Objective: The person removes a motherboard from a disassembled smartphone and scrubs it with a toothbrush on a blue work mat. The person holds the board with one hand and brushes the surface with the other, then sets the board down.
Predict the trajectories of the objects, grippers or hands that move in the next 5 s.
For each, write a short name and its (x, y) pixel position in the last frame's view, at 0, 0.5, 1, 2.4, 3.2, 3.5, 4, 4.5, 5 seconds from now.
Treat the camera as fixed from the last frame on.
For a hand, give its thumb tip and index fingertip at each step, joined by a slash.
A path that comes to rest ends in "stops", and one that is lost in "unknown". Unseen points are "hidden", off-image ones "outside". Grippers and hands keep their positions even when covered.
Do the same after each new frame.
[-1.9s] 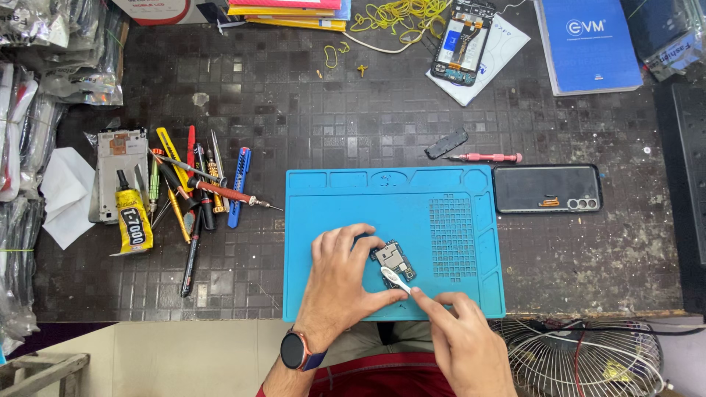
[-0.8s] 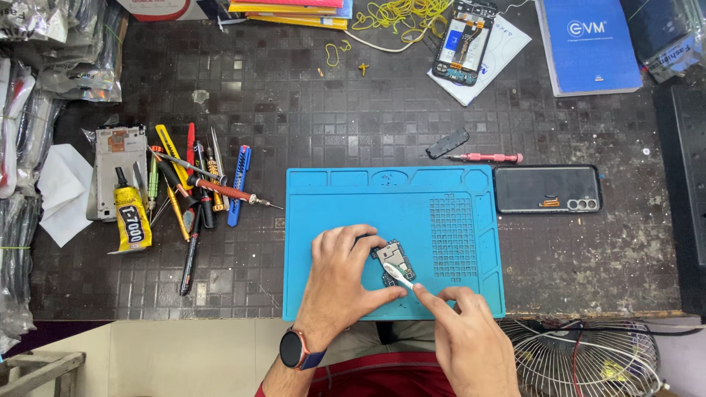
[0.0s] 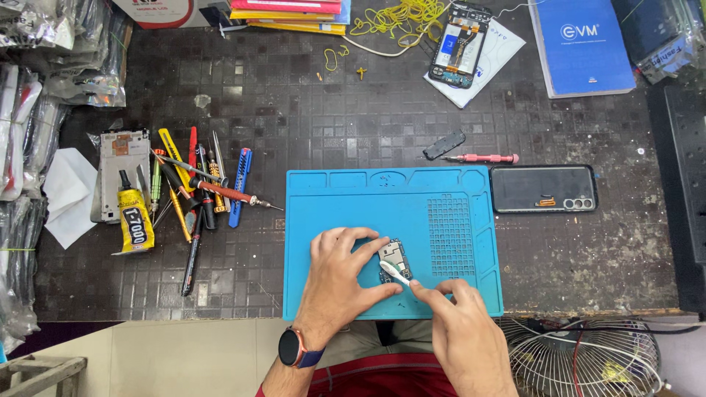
left hand: (399, 292)/(385, 242) (396, 290)/(386, 242) (394, 291)/(385, 243) (395, 288)/(386, 240) (380, 290)/(386, 241) stops
right hand: (438, 313)/(414, 279) (438, 313)/(411, 278) (439, 313)/(412, 280) (443, 326)/(425, 293) (438, 320)/(414, 288) (443, 318)/(418, 286) stops

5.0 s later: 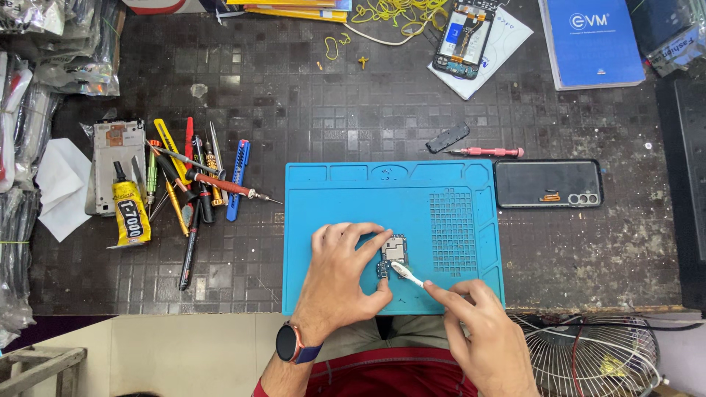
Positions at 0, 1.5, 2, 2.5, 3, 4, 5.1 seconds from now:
white and orange toothbrush: (428, 288) (440, 283) (441, 279) (444, 272) (439, 273) (453, 263) (449, 274)
left hand: (383, 285)/(390, 236) (384, 284)/(389, 236) (385, 285)/(392, 236) (385, 285)/(392, 236) (387, 285)/(393, 235) (381, 254)/(382, 243) (379, 249)/(377, 239)
right hand: (447, 313)/(426, 279) (454, 305)/(440, 274) (454, 307)/(441, 274) (460, 297)/(445, 262) (456, 298)/(441, 270) (463, 288)/(458, 255) (461, 296)/(454, 264)

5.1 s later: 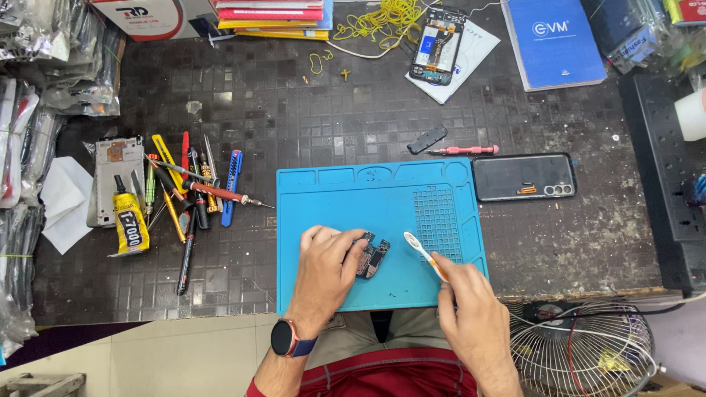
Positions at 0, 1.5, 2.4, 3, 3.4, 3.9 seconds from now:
phone motherboard: (372, 256) (386, 237) stops
white and orange toothbrush: (435, 265) (458, 264) (604, 190) (601, 190) (596, 196) (604, 205)
green cloth: hidden hidden outside outside (360, 28) (516, 302)
left hand: (365, 243)/(363, 235) (384, 239)/(387, 221) (285, 31)/(269, 2) (257, 9)/outside (332, 44)/(334, 6) (476, 322)/(513, 297)
right hand: (447, 285)/(439, 255) (460, 280)/(458, 254) (607, 215)/(608, 202) (603, 211)/(603, 200) (585, 213)/(602, 204) (539, 252)/(564, 227)

